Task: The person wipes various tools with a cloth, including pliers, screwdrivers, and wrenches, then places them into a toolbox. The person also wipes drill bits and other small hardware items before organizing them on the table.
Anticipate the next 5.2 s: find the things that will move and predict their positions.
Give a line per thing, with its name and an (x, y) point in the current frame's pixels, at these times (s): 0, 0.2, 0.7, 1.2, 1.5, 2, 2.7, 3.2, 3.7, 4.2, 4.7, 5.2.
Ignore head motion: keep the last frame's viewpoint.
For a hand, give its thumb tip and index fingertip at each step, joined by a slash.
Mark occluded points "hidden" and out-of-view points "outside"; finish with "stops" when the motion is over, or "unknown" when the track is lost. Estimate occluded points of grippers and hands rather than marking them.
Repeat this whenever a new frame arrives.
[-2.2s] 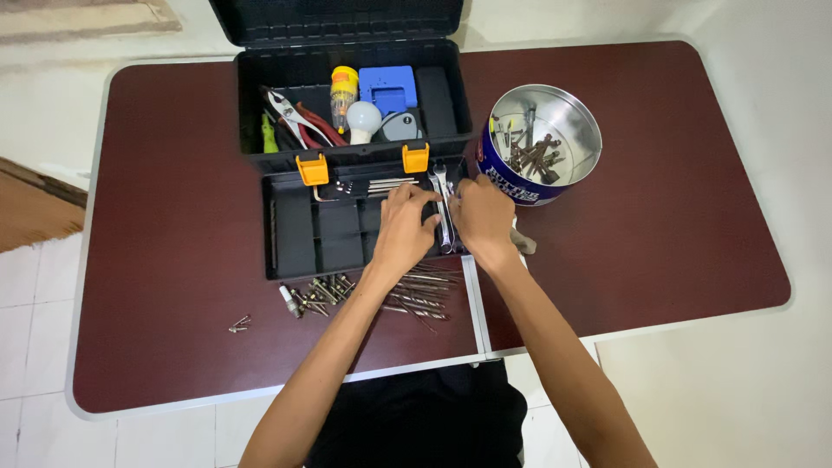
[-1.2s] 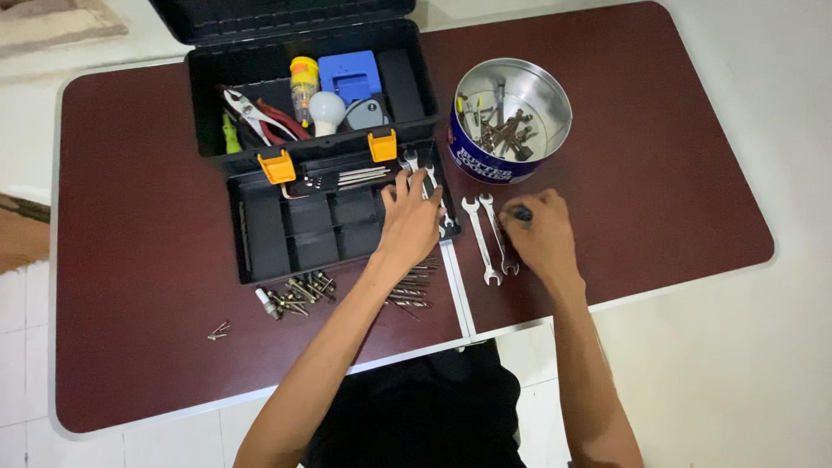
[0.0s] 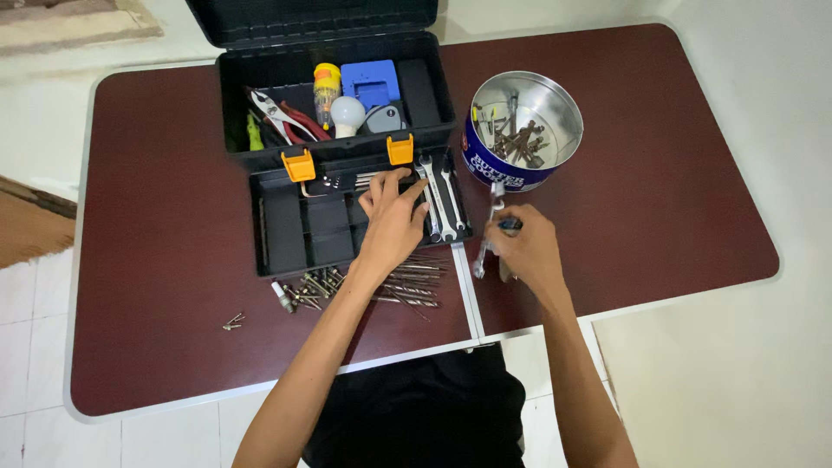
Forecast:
grey cloth with blue patch: (508, 242) (504, 243) (465, 230) (467, 236) (475, 235) (534, 253) (582, 270) (497, 237) (459, 233) (450, 234) (473, 232) (498, 248)
large silver open-end wrench: (489, 230) (484, 221) (440, 183) (438, 198) (450, 194) (450, 194) (450, 194) (450, 194) (450, 194) hidden hidden hidden
silver open-end wrench: (510, 236) (510, 236) (510, 236) (510, 236) (510, 236) (510, 236) (517, 227) (477, 190) (437, 183) (432, 191) (464, 196) (464, 196)
left hand: (426, 209)/(426, 181) (423, 209)/(423, 182) (415, 203)/(417, 178) (422, 206)/(424, 181) (428, 207)/(431, 186) (447, 214)/(452, 194) (471, 218)/(480, 199) (428, 201)/(433, 178) (415, 203)/(420, 178) (415, 204)/(417, 180) (431, 204)/(439, 180) (435, 213)/(445, 188)
right hand: (486, 225)/(495, 221) (488, 211)/(492, 211) (444, 175)/(450, 171) (440, 184)/(449, 183) (469, 187)/(468, 179) (528, 209)/(524, 204) (513, 238)/(526, 236) (480, 187)/(484, 187) (437, 179)/(442, 180) (428, 185)/(435, 187) (464, 193)/(471, 189) (492, 205)/(490, 192)

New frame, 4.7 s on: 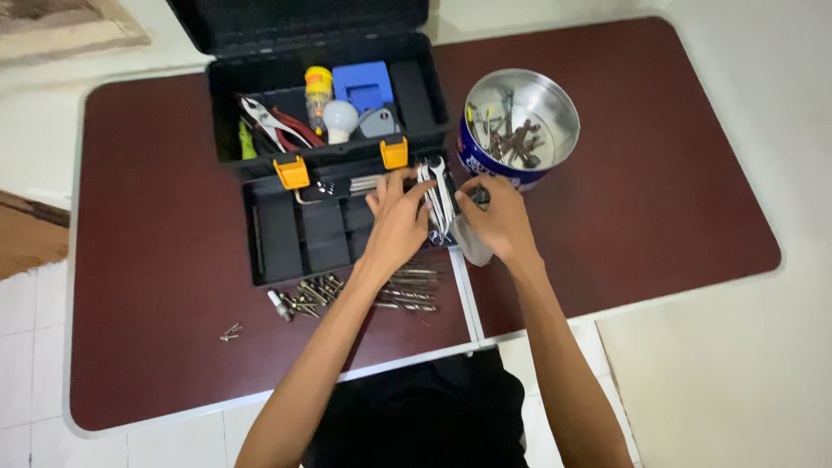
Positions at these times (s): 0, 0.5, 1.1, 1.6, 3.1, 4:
grey cloth with blue patch: (471, 238) (495, 253) (496, 240) (519, 171) (509, 163) (484, 219)
metal tool with yellow tips: (478, 124) (478, 124) (478, 124) (478, 124) (481, 119) (456, 136)
left hand: (427, 210)/(434, 186) (432, 219)/(440, 193) (435, 213)/(443, 184) (476, 169)/(487, 138) (463, 148)/(480, 131) (463, 152)/(464, 154)
right hand: (460, 199)/(467, 194) (488, 210)/(486, 197) (495, 193)/(490, 182) (512, 128)/(508, 117) (500, 132)/(507, 101) (482, 169)/(491, 151)

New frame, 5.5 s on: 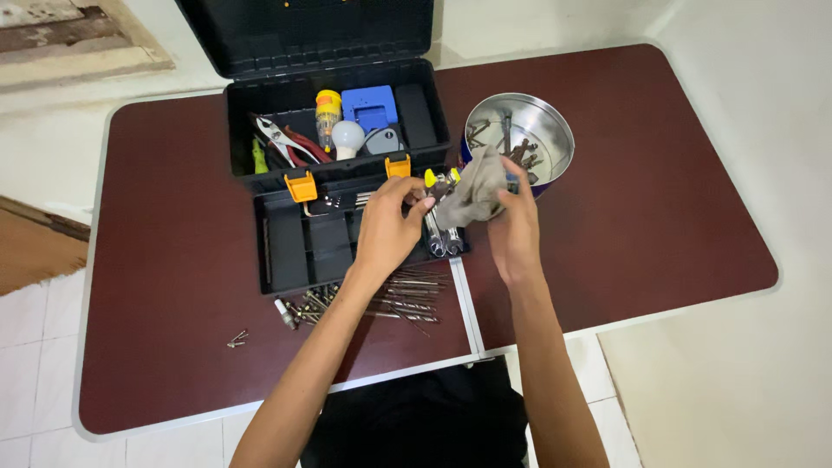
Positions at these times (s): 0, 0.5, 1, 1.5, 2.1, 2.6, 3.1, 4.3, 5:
grey cloth with blue patch: (474, 191) (450, 212) (444, 220) (441, 220) (443, 208) (447, 210) (455, 210) (497, 196) (470, 201)
metal tool with yellow tips: (441, 185) (432, 202) (430, 203) (433, 198) (423, 187) (424, 186) (420, 204) (429, 192) (446, 185)
left hand: (432, 202)/(424, 189) (413, 217)/(423, 198) (408, 216)/(423, 195) (408, 217)/(421, 193) (415, 204)/(417, 190) (418, 203)/(416, 187) (420, 216)/(422, 199) (418, 199)/(426, 192) (443, 207)/(449, 193)
right hand: (493, 189)/(493, 156) (451, 211)/(456, 191) (449, 214)/(448, 196) (452, 197)/(448, 193) (443, 204)/(443, 183) (453, 196)/(455, 179) (453, 203)/(454, 192) (504, 176)/(506, 165) (454, 193)/(463, 174)

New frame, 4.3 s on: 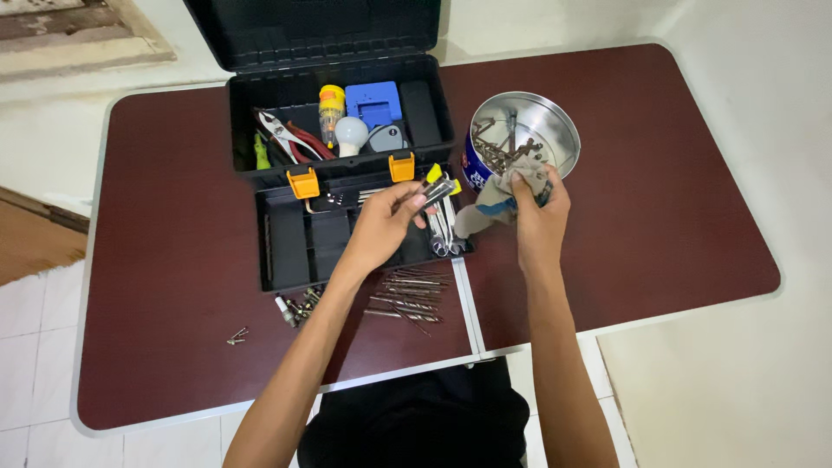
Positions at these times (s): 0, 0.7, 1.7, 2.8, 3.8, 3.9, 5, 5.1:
grey cloth with blue patch: (504, 195) (479, 200) (463, 197) (460, 204) (464, 205) (454, 204) (447, 209) (430, 214)
metal tool with yellow tips: (435, 190) (454, 184) (443, 186) (435, 195) (429, 192) (429, 191) (401, 202) (396, 199)
left hand: (425, 197)/(432, 190) (449, 206)/(456, 191) (432, 188)/(441, 179) (427, 195)/(425, 191) (414, 201)/(412, 178) (420, 204)/(420, 178) (396, 196)/(389, 182) (398, 195)/(386, 185)
right hand: (513, 175)/(515, 165) (462, 191)/(472, 173) (446, 204)/(465, 160) (448, 212)/(466, 171) (463, 210)/(472, 180) (463, 217)/(464, 182) (440, 228)/(443, 202) (412, 227)/(421, 201)

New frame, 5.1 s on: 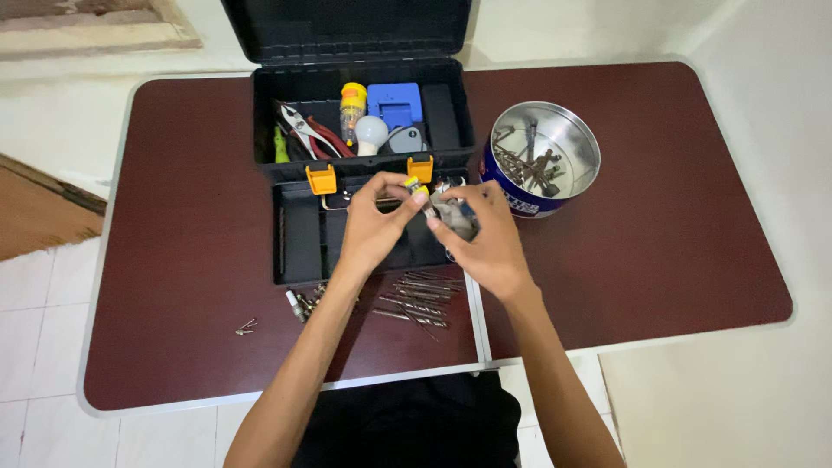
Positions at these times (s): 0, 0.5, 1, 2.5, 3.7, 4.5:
grey cloth with blue patch: (455, 217) (417, 222) (376, 64) (324, 102) (345, 81) (519, 140)
metal tool with yellow tips: (422, 199) (404, 180) (327, 115) (318, 99) (320, 107) (320, 107)
left hand: (423, 195)/(412, 185) (395, 206)/(387, 190) (316, 124)/(309, 119) (274, 122)/(269, 105) (279, 127)/(278, 107) (419, 126)/(434, 119)
right hand: (436, 229)/(446, 203) (398, 197)/(410, 178) (376, 68)/(363, 46) (310, 108)/(320, 96) (342, 79)/(329, 53) (530, 107)/(523, 102)

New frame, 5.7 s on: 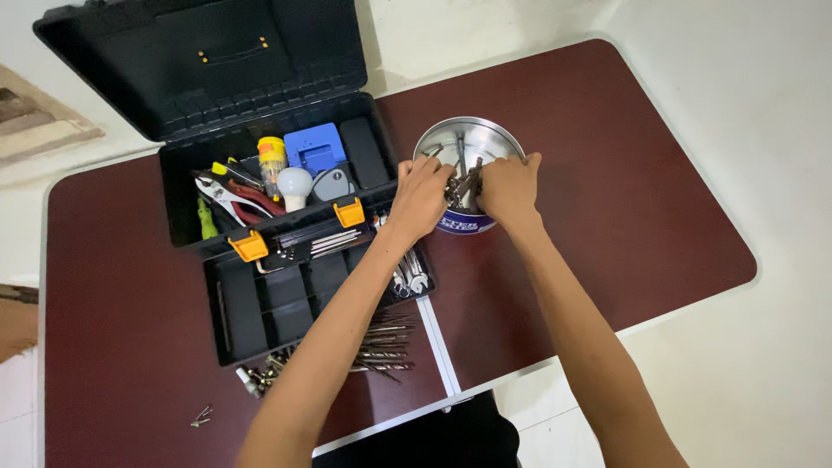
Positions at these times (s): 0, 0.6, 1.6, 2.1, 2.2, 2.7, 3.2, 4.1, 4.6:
grey cloth with blue patch: hidden hidden (485, 174) (486, 175) (489, 175) (495, 178) (503, 178) (464, 222) (400, 243)
Y-shaped socket wrench: (462, 159) (462, 159) (459, 161) (462, 162) (463, 163) (468, 156) (479, 144) (437, 156) (364, 222)
left hand: (438, 192)/(452, 174) (438, 191)/(451, 172) (438, 192)/(451, 154) (437, 193)/(457, 156) (439, 193)/(455, 158) (435, 195)/(444, 153) (435, 192)/(446, 164) (421, 176)/(423, 163) (339, 245)/(345, 235)
right hand: (486, 196)/(491, 189) (484, 197)/(491, 190) (480, 179)/(472, 165) (478, 178)/(471, 162) (480, 180)/(472, 164) (482, 176)/(477, 162) (489, 172)/(484, 154) (448, 199)/(445, 176) (418, 199)/(409, 183)

